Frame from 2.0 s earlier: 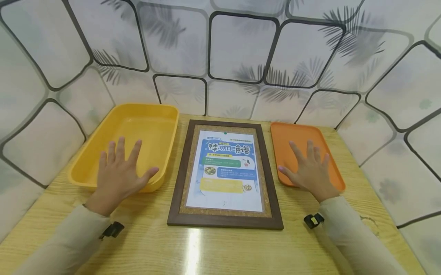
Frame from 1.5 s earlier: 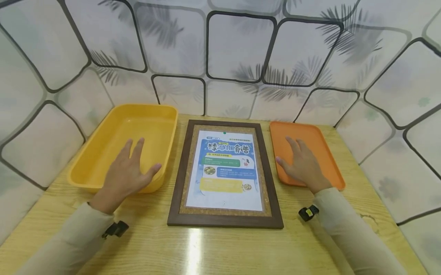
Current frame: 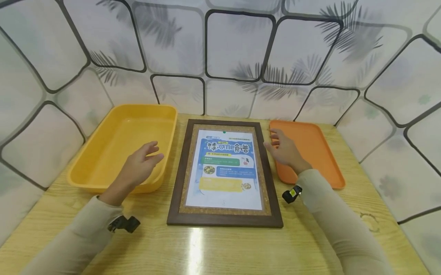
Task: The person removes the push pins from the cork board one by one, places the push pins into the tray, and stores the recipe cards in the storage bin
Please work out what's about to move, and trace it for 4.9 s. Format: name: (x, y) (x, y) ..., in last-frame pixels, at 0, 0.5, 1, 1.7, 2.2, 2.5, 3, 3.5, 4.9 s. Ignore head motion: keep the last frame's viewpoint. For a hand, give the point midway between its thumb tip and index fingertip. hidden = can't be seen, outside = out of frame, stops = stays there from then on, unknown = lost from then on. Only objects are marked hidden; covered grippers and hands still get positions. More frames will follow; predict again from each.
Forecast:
left hand: (161, 148) (166, 149) (171, 147) (180, 149) (187, 154) (189, 157) (192, 162) (193, 162) (198, 158)
right hand: (266, 136) (259, 135) (254, 130) (246, 125) (240, 126) (236, 127) (231, 128) (226, 131) (228, 133)

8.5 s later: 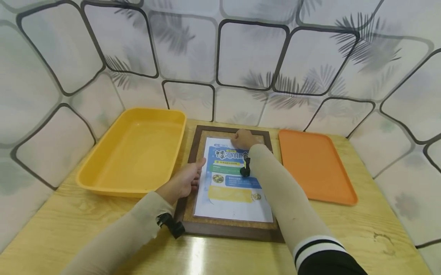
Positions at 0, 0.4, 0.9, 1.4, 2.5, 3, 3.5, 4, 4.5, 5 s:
green push pin: hidden hidden hidden hidden (235, 145) (238, 147) (242, 148) (248, 148) (253, 147) (259, 146)
right hand: (237, 141) (236, 141) (235, 141) (233, 142) (236, 143) (238, 144) (243, 144) (248, 143) (253, 142) (259, 142)

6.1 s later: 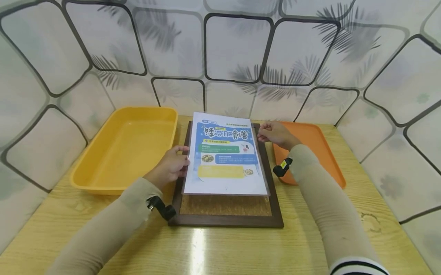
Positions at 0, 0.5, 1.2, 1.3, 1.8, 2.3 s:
laminated recipe card: (225, 153) (216, 147) (198, 142) (197, 141) (185, 138) (172, 136)
left hand: (189, 154) (180, 150) (163, 145) (162, 145) (151, 143) (138, 141)
right hand: (259, 132) (264, 132) (273, 132) (273, 132) (280, 132) (285, 135)

